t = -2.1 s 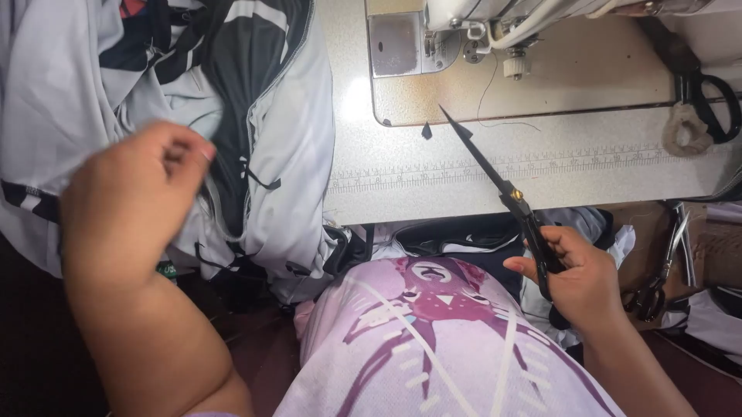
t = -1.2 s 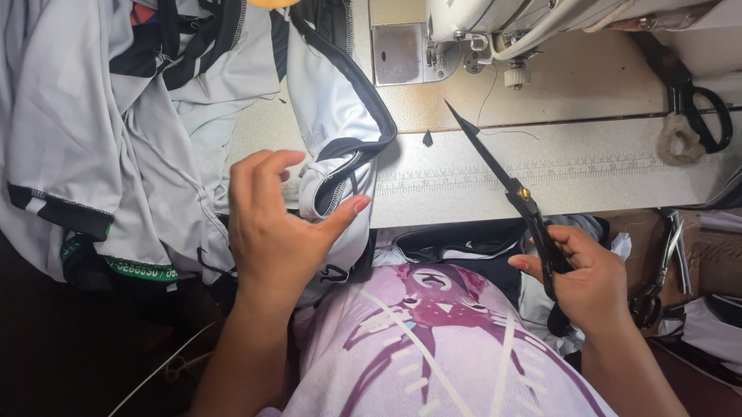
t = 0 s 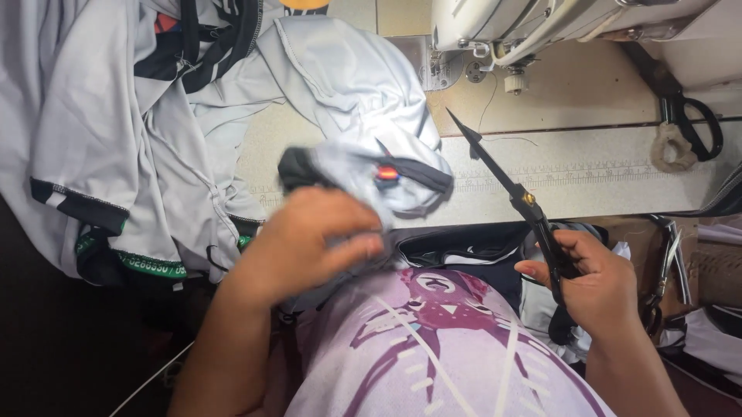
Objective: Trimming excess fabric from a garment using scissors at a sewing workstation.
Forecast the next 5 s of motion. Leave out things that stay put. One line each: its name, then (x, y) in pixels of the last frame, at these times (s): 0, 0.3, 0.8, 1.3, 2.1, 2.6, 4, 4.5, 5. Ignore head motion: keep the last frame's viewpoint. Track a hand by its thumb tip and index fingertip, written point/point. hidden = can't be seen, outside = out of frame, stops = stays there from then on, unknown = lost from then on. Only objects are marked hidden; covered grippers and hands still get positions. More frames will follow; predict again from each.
black tailor's scissors with gold pivot: (525, 200) (520, 194) (533, 202) (527, 203) (540, 230) (505, 231) (510, 222) (474, 227) (461, 223)
light grey jersey with black trim: (359, 145) (365, 160) (312, 130) (310, 139) (322, 131) (320, 128) (314, 147) (316, 134) (312, 126)
left hand: (378, 249)/(380, 232) (323, 224)/(292, 206) (341, 216)/(337, 160) (219, 166)/(194, 170) (408, 175)/(383, 180) (414, 192)/(417, 119) (210, 196)/(220, 216) (317, 193)/(288, 161) (350, 196)/(325, 159)
right hand: (520, 269)/(542, 245) (516, 264)/(536, 238) (524, 271)/(545, 249) (519, 272)/(539, 246) (531, 300)/(561, 266) (512, 301)/(541, 256) (511, 285)/(531, 258) (464, 304)/(500, 250) (457, 299)/(492, 246)

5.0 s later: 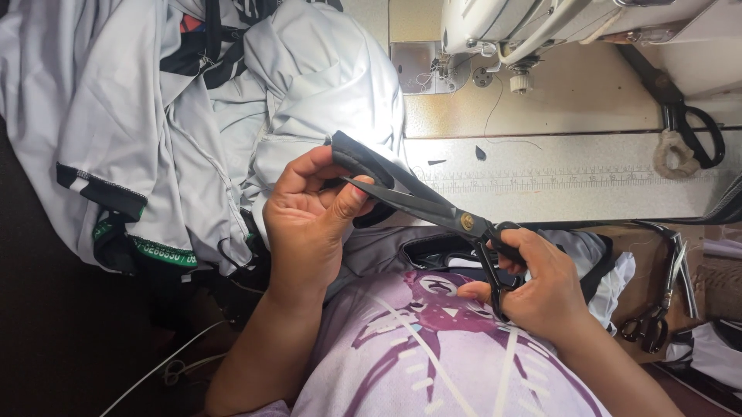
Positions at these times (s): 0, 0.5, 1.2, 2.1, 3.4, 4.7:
black tailor's scissors with gold pivot: (466, 222) (465, 216) (468, 217) (593, 183) (482, 270) (521, 195)
light grey jersey with black trim: (325, 122) (324, 120) (322, 120) (308, 134) (293, 151) (226, 124)
left hand: (360, 189)/(336, 154) (375, 193)/(352, 161) (389, 211)/(377, 178) (296, 186)/(252, 171) (281, 196)/(260, 199) (223, 72)/(47, 10)
right hand: (462, 297)/(497, 245) (464, 286)/(498, 240) (467, 286)/(502, 242) (580, 252)/(615, 235) (528, 326)/(533, 283) (495, 268)/(522, 236)

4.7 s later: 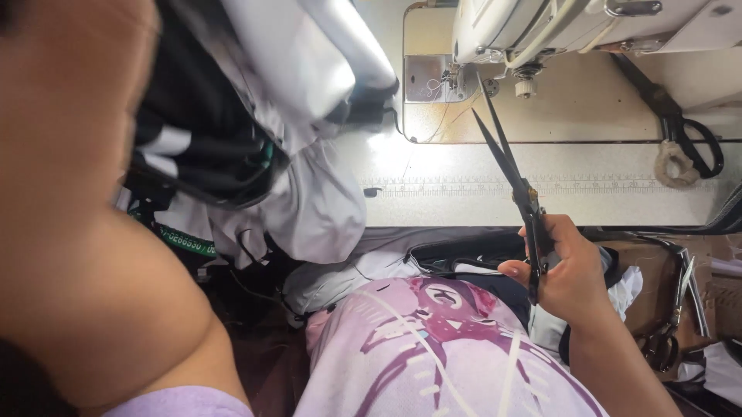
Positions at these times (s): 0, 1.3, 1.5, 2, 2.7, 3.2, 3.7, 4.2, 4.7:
black tailor's scissors with gold pivot: (527, 196) (464, 201) (465, 201) (467, 195) (483, 235) (488, 248) (488, 239) (473, 231) (478, 243)
light grey jersey with black trim: (267, 104) (339, 115) (348, 115) (350, 115) (351, 124) (346, 138) (351, 140) (335, 131) (338, 136)
left hand: (269, 58)/outside (391, 177)/(323, 88) (397, 182)/(334, 94) (406, 180)/(346, 99) (336, 125)/(343, 118) (294, 158)/(324, 133) (328, 58)/(273, 88) (287, 109)/(307, 99) (347, 170)/(350, 171)
right hand: (502, 265)/(529, 235) (456, 267)/(488, 233) (456, 265)/(490, 234) (460, 253)/(507, 251) (491, 278)/(523, 259) (494, 299)/(529, 280) (491, 296)/(516, 283) (479, 287)/(506, 277) (484, 292)/(533, 287)

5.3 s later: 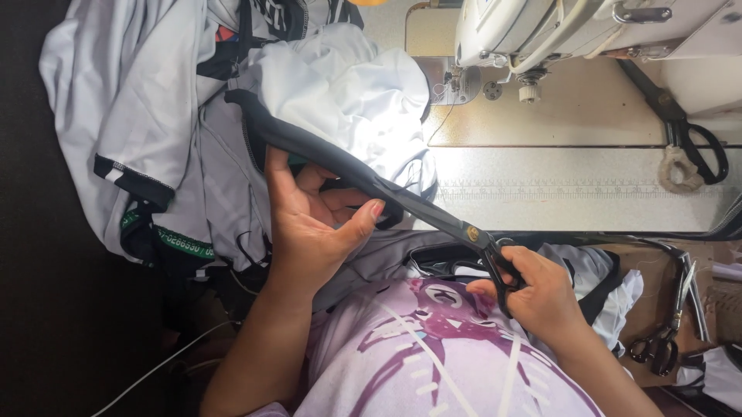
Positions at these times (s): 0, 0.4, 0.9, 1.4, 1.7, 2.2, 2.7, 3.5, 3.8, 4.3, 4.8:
left hand: (378, 205)/(302, 130) (383, 205)/(295, 125) (384, 210)/(298, 124) (405, 223)/(317, 132) (408, 219)/(318, 132) (391, 206)/(313, 129) (415, 223)/(314, 143) (404, 220)/(335, 142) (410, 222)/(342, 145) (389, 198)/(341, 153) (415, 218)/(363, 161)
right hand: (467, 289)/(513, 283) (463, 301)/(500, 281) (465, 302)/(498, 273) (465, 298)/(499, 274) (468, 294)/(506, 280) (470, 291)/(508, 281) (465, 294)/(499, 272) (466, 295)/(497, 273) (465, 295)/(494, 270) (471, 279)/(508, 275) (463, 290)/(500, 272)

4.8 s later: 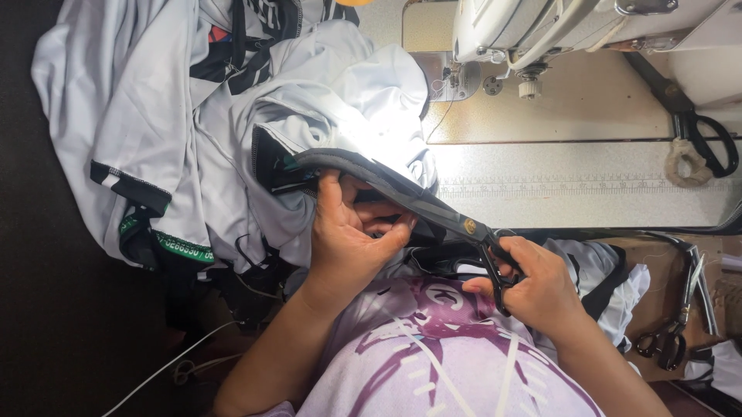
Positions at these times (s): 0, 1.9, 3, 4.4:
black tailor's scissors with gold pivot: (468, 226) (520, 234) (617, 133) (617, 133)
light grey jersey with black trim: (336, 139) (90, 270) (145, 162) (136, 159)
left hand: (413, 219)/(359, 161) (131, 97)/(139, 55) (255, 279)/(249, 275) (219, 201)/(214, 200)
right hand: (464, 289)/(501, 271) (547, 294)/(569, 262) (621, 222)/(640, 194) (629, 188)/(650, 155)

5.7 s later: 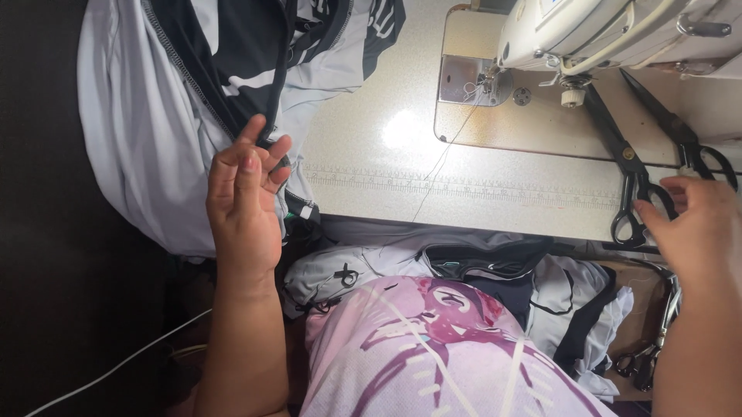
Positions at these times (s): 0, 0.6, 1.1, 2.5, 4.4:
black tailor's scissors with gold pivot: (627, 154) (587, 194) (380, 233) (327, 199) (644, 147)
left hand: (249, 157)/(262, 159) (219, 161)/(233, 171) (235, 164)/(252, 169) (221, 159)/(238, 167) (465, 147)/(469, 128)
right hand: (639, 204)/(664, 184) (608, 266)/(596, 239) (460, 268)/(419, 272) (395, 223)/(370, 244) (514, 269)/(504, 248)

